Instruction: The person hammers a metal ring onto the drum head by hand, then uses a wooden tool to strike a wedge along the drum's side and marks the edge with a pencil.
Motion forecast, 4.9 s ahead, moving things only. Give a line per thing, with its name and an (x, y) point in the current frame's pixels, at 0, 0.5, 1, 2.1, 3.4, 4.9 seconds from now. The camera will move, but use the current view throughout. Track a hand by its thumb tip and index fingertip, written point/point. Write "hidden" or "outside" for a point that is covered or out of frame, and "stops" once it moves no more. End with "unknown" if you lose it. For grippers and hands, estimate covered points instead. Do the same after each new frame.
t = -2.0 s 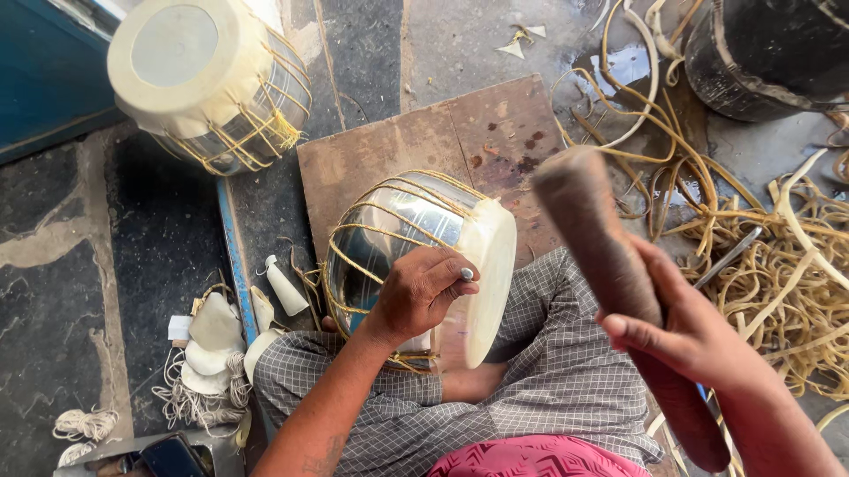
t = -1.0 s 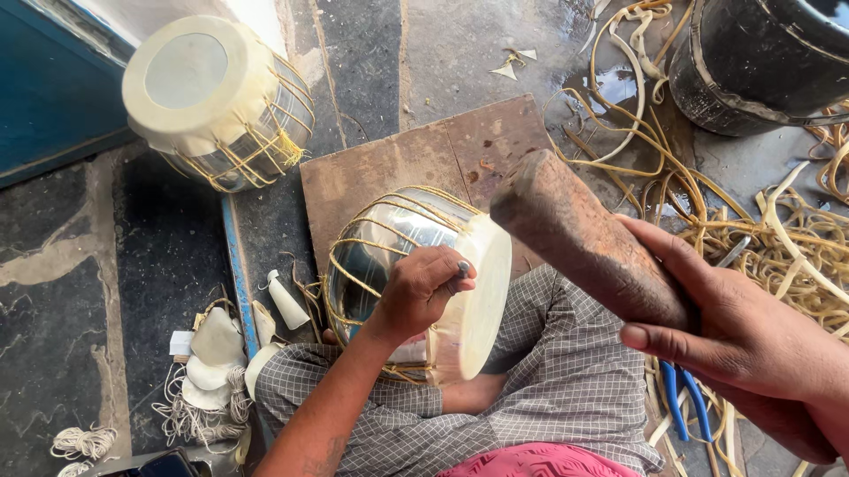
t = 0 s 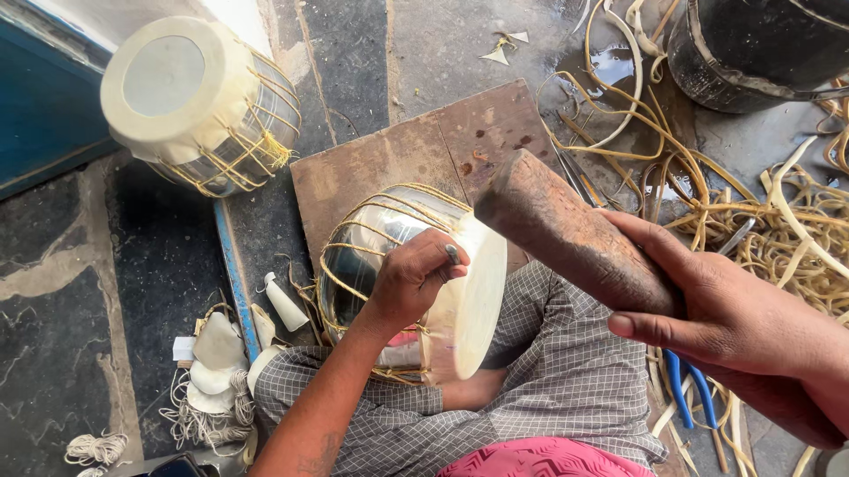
wooden club mallet: (630, 281) (558, 267) (613, 260) (658, 219) (607, 259) (624, 303)
small metal chisel: (450, 257) (452, 254) (455, 251) (463, 249) (466, 220) (450, 267)
left hand: (466, 267)/(460, 258) (468, 271)/(464, 261) (471, 261)/(463, 255) (477, 260)/(467, 251) (467, 233)/(463, 228) (467, 276)/(459, 262)
right hand: (609, 327)/(600, 217) (549, 323)/(531, 210) (595, 306)/(578, 202) (633, 277)/(620, 156) (580, 270)/(564, 236) (602, 305)/(605, 252)

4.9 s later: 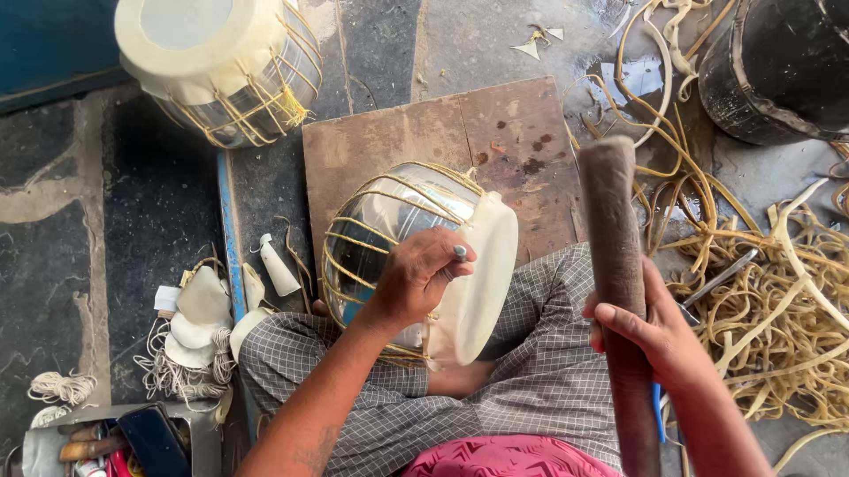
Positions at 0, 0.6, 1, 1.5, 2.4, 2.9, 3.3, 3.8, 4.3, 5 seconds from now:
wooden club mallet: (624, 311) (631, 267) (645, 277) (637, 253) (667, 245) (659, 257) (667, 249) (636, 281) (721, 203) (673, 237)
small metal chisel: (458, 254) (469, 257) (462, 244) (475, 249) (476, 241) (470, 223) (476, 236) (471, 233) (484, 228) (485, 216)
left hand: (473, 266)/(468, 251) (474, 266)/(468, 254) (473, 253)/(468, 245) (477, 259)/(474, 249) (484, 253)/(477, 240) (480, 245)/(476, 235) (481, 249)/(475, 242) (475, 241)/(475, 231) (481, 240)/(483, 231) (487, 230)/(485, 223)
right hand: (603, 311)/(609, 260) (607, 351)/(617, 207) (628, 335)/(625, 201) (617, 330)/(613, 194) (641, 312)/(659, 149) (630, 308)/(631, 187) (651, 300)/(654, 165) (615, 324)/(599, 208) (679, 269)/(701, 121) (645, 284)/(650, 166)

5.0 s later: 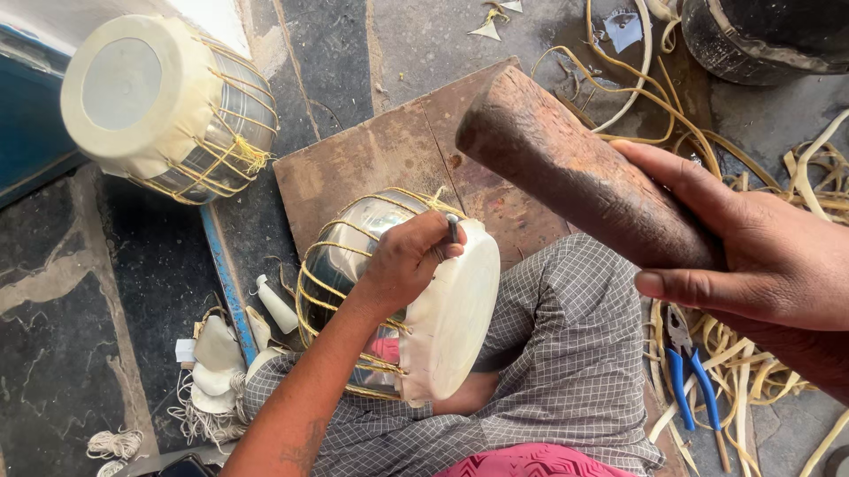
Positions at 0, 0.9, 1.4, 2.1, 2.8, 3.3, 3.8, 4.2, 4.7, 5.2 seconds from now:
wooden club mallet: (650, 232) (603, 251) (510, 293) (628, 266) (609, 320) (555, 316) (643, 285) (578, 291) (633, 281) (608, 285)
small metal chisel: (451, 231) (445, 216) (408, 248) (421, 278) (441, 276) (441, 270) (441, 263) (445, 260) (451, 257) (451, 247)
left hand: (456, 244)/(453, 238) (440, 233)/(444, 222) (405, 261)/(410, 251) (443, 290)/(438, 283) (448, 287)/(441, 282) (452, 281)/(450, 276) (449, 272)/(445, 268) (457, 272)/(451, 269) (458, 266)/(455, 259) (453, 256)/(448, 253)
right hand: (623, 289)/(618, 154) (586, 274)/(578, 244) (505, 274)/(495, 264) (613, 255)/(603, 235) (591, 344)/(590, 257) (566, 368)/(542, 230) (631, 349)/(623, 191) (569, 341)/(543, 230) (608, 333)/(589, 185) (573, 321)/(561, 221)

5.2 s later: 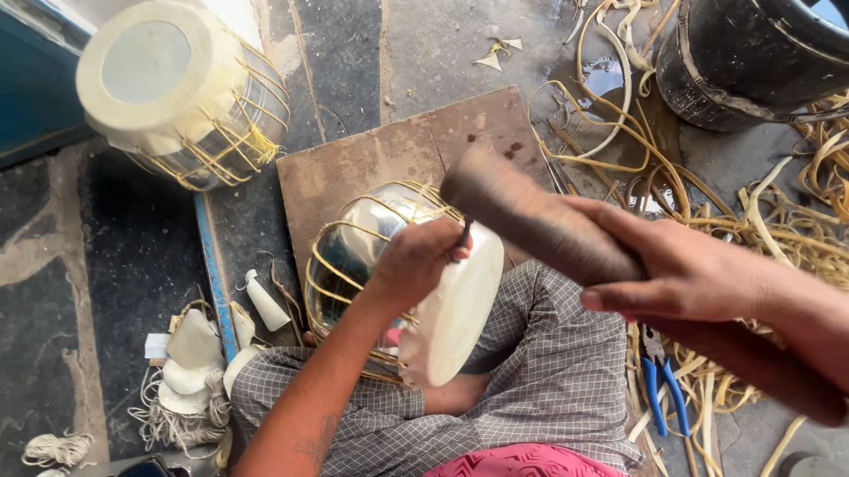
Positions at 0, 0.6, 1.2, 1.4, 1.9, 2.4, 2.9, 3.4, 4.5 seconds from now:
wooden club mallet: (610, 272) (520, 297) (588, 278) (622, 293) (628, 291) (622, 287) (645, 286) (630, 284) (637, 251)
small metal chisel: (464, 235) (408, 250) (435, 262) (440, 264) (452, 269) (466, 248) (446, 239) (456, 247) (467, 240)
left hand: (466, 243)/(461, 240) (414, 253)/(416, 253) (454, 273)/(449, 268) (453, 272)/(447, 267) (459, 271)/(455, 264) (471, 263)/(463, 250) (468, 255)/(458, 245) (475, 260)/(462, 252) (483, 249)/(470, 242)
right hand: (579, 299)/(568, 217) (517, 277)/(501, 271) (578, 261)/(573, 248) (606, 276)/(604, 244) (623, 319)/(635, 223) (594, 326)/(584, 207) (613, 325)/(616, 210) (609, 332)/(608, 211) (607, 300)/(605, 167)

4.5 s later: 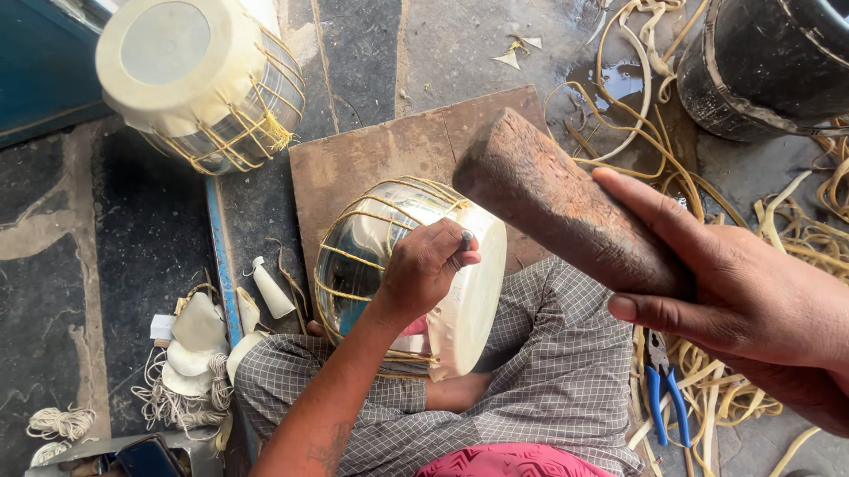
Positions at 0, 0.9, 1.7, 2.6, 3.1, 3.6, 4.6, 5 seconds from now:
wooden club mallet: (637, 258) (630, 305) (625, 307) (635, 311) (628, 325) (676, 301) (509, 284) (529, 271)
small metal chisel: (464, 244) (457, 290) (452, 292) (456, 280) (462, 279) (467, 277) (402, 240) (447, 310)
steel tabla drum with yellow lacing: (411, 278) (416, 280) (411, 283) (407, 288) (405, 288) (411, 290) (395, 268) (408, 272)
left hand: (480, 253)/(467, 245) (467, 307)/(456, 294) (464, 301)/(454, 291) (465, 287)/(457, 281) (466, 282)/(461, 272) (476, 287)/(465, 276) (412, 248)/(403, 242) (461, 309)/(450, 302)
right hand: (606, 308)/(606, 172) (608, 340)/(592, 224) (613, 363)/(611, 223) (619, 368)/(609, 222) (599, 371)/(579, 245) (648, 362)/(661, 203) (508, 270)/(496, 256) (522, 258)/(516, 242)

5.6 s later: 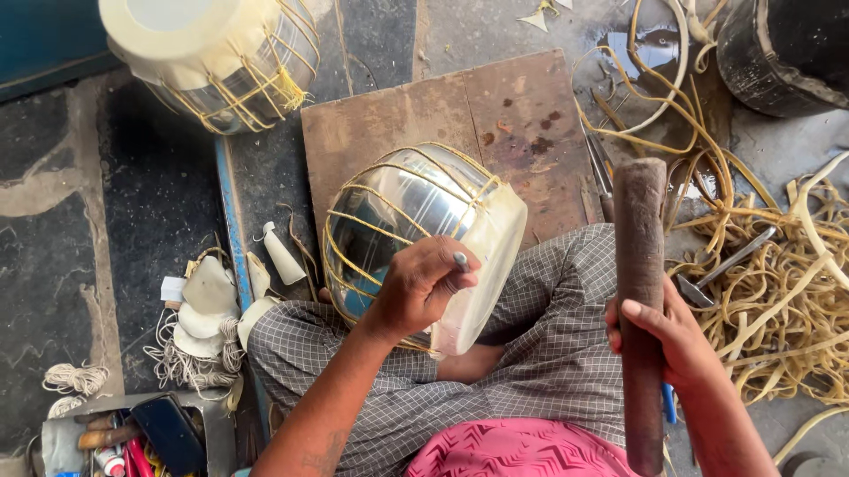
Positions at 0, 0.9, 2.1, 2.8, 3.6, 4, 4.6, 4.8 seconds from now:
wooden club mallet: (642, 311) (640, 328) (648, 300) (610, 280) (685, 258) (612, 275) (717, 243) (705, 215)
small metal chisel: (459, 262) hidden hidden hidden (477, 232) (482, 230) (490, 226) (495, 225)
left hand: (478, 275)/(470, 263) (474, 279)/(470, 268) (472, 245)/(467, 233) (486, 248)/(478, 240) (489, 244)/(477, 235) (490, 243)/(486, 234) (497, 236)/(485, 224) (499, 235)/(489, 224)
right hand: (628, 302)/(627, 277) (618, 388)/(607, 246) (612, 351)/(598, 218) (601, 328)/(599, 238) (664, 326)/(672, 172) (602, 322)/(611, 224) (684, 308)/(710, 158) (663, 314)/(679, 213)

